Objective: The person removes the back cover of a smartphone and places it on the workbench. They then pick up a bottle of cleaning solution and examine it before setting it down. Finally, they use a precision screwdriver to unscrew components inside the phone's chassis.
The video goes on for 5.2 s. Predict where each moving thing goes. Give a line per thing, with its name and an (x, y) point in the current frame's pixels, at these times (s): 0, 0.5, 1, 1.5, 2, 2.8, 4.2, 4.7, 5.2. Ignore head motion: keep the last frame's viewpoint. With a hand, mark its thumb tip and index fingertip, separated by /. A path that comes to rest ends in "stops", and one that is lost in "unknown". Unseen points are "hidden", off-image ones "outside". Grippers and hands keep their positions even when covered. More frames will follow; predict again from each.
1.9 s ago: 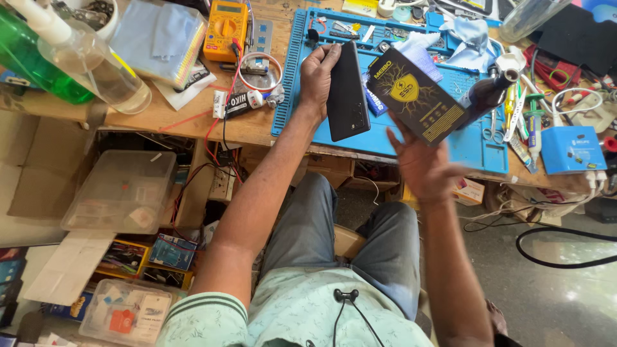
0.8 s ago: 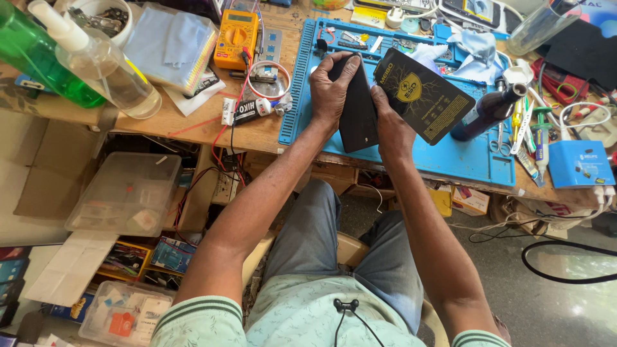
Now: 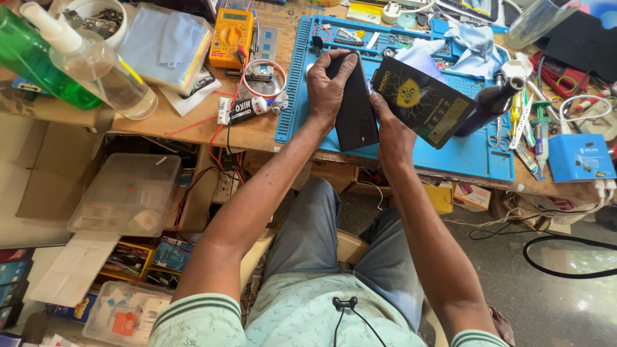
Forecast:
black and yellow screen protector card: (421, 100) (425, 92) (428, 98) (421, 96) (420, 91) (412, 107) (388, 93) stops
right hand: (376, 95)/(387, 86) (374, 89)/(381, 81) (384, 99)/(390, 91) (375, 93)/(388, 85) (372, 100)/(385, 89) (375, 94)/(379, 89) (369, 72)/(374, 74) (364, 70)/(369, 70) (366, 67)/(370, 67)

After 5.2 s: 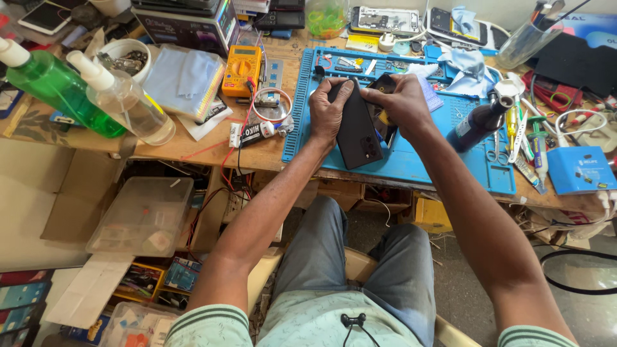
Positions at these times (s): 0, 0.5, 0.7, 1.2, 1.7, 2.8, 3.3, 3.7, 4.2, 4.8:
black and yellow screen protector card: (383, 114) (382, 112) (398, 126) (384, 110) (384, 110) (404, 127) (402, 124) (409, 125) (403, 120) (410, 142)
left hand: (351, 85)/(351, 85) (347, 83)/(349, 85) (347, 81)/(350, 83) (330, 77)/(344, 78) (332, 75)/(352, 78) (367, 91)/(363, 79) (367, 93)/(364, 81) (371, 96)/(369, 84) (372, 98)/(370, 85) (362, 89)/(362, 81)
right hand: (364, 92)/(368, 91) (363, 93)/(367, 96) (385, 86)/(397, 71) (361, 146)/(371, 125) (367, 137)/(370, 126) (378, 109)/(378, 109) (378, 103)/(378, 102) (382, 96)/(382, 98) (377, 92)/(379, 93) (377, 117)/(383, 119)

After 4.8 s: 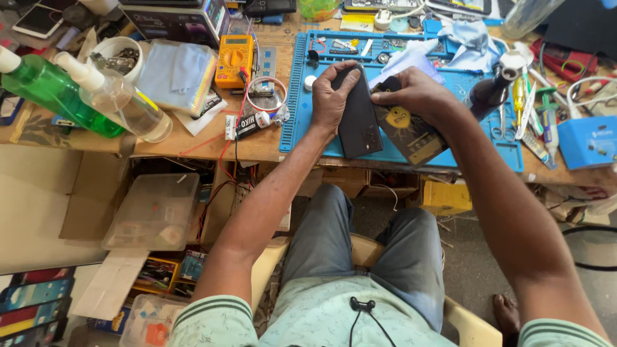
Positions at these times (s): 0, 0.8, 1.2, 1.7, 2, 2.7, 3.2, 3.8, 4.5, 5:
smartphone body: (357, 112) (347, 109) (343, 105) (341, 97) (343, 96) (334, 91) (342, 97) (336, 95) (337, 92) (354, 98)
dark phone back cover: (357, 112) (347, 109) (343, 105) (341, 97) (343, 96) (334, 89) (342, 92) (336, 93) (337, 92) (354, 98)
black and yellow screen protector card: (407, 123) (405, 141) (409, 150) (384, 161) (384, 158) (420, 132) stops
left hand: (357, 71)/(356, 63) (302, 65)/(353, 59) (294, 65)/(338, 57) (283, 75)/(321, 52) (281, 74)/(318, 49) (283, 78)/(321, 46) (283, 80)/(327, 48) (284, 77)/(329, 48) (289, 63)/(335, 40) (329, 34)/(368, 41)
right hand: (374, 100)/(381, 101) (377, 118)/(379, 118) (380, 126)/(381, 126) (373, 123)/(373, 129) (377, 121)/(373, 126) (337, 127)/(349, 78) (347, 128)/(357, 82) (337, 131)/(349, 88) (333, 130)/(357, 87) (365, 122)/(356, 108)

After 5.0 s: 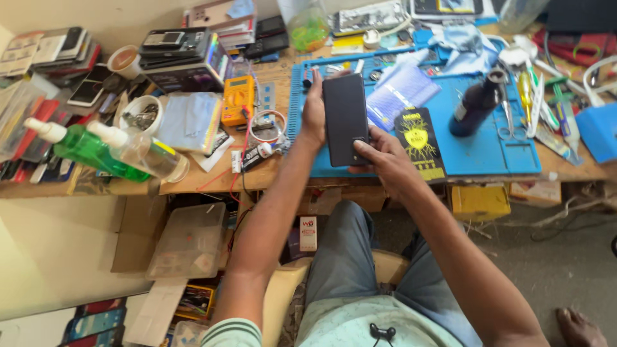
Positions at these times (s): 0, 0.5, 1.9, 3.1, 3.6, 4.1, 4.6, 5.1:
smartphone body: (346, 120) (353, 125) (342, 132) (345, 130) (341, 141) (342, 134) (341, 129) (333, 131)
dark phone back cover: (346, 120) (360, 122) (346, 132) (349, 130) (371, 128) (374, 145) (377, 146) (371, 147)
black and yellow screen protector card: (419, 144) (419, 144) (407, 135) (441, 159) stops
left hand: (314, 65)/(354, 64) (362, 136)/(347, 106) (364, 108)/(357, 107) (365, 106)/(361, 108) (367, 116)/(379, 110) (364, 112)/(353, 87) (360, 96)/(354, 91) (347, 93)/(345, 91)
right hand: (357, 142)/(349, 128) (348, 155)/(346, 140) (394, 153)/(426, 111) (403, 125)/(402, 113) (403, 111)/(385, 113) (392, 119)/(390, 113) (379, 104)/(378, 106) (374, 104)/(373, 107)

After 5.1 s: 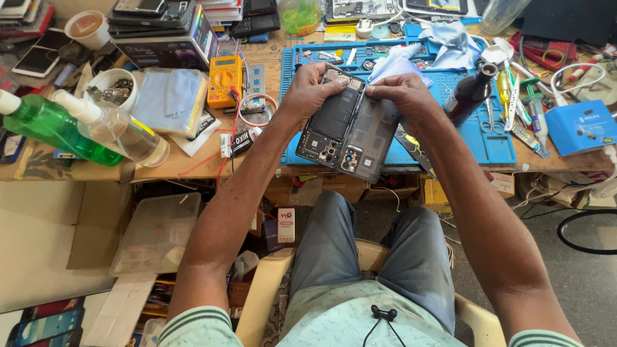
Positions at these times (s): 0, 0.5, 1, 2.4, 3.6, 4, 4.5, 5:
smartphone body: (330, 117) (308, 108) (343, 109) (312, 144) (328, 109) (327, 111) (301, 127) (341, 116)
dark phone back cover: (369, 134) (374, 93) (375, 88) (375, 88) (394, 77) (397, 75) hidden hidden
blue and lavender flat packet: (397, 69) (397, 69) (397, 69) (397, 69) (381, 96) (381, 103) (393, 87) (411, 62)
left hand: (347, 78)/(344, 76) (287, 72)/(295, 67) (315, 126)/(295, 99) (306, 172)/(301, 150) (320, 136)/(314, 114) (318, 140)/(314, 118) (295, 165)/(287, 138) (340, 145)/(332, 119)
right hand: (371, 92)/(369, 95) (382, 50)/(389, 40) (394, 117)/(382, 112) (364, 128)/(368, 119) (365, 92)/(400, 63) (375, 101)/(426, 50) unknown

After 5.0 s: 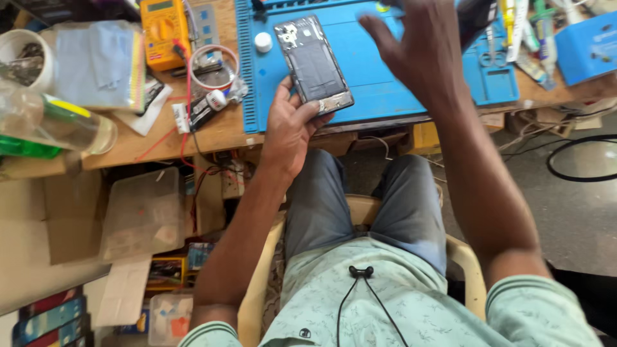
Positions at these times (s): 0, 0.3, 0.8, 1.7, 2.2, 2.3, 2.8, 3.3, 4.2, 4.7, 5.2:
smartphone body: (313, 66) (330, 60) (332, 67) stops
dark bottle of cleaning solution: (476, 19) (476, 19) (476, 19) (476, 19) (476, 19) (476, 19) (476, 19) (476, 19) (476, 19) (448, 44) (469, 33)
small white bottle cap: (263, 41) (263, 41) (263, 41) (263, 41) (263, 41) (263, 41) (263, 41) (263, 41) (263, 41) (345, 25) outside
left hand: (317, 103)/(304, 71) (339, 81)/(314, 55) unknown
right hand: (366, 20)/outside (438, 112)/(460, 83) (396, 178)/(410, 119) (224, 112)/(212, 22) (281, 96)/outside (328, 101)/outside (467, 130)/(496, 52) outside (474, 44)/(511, 4) (418, 64)/(455, 15) (419, 60)/(465, 6)

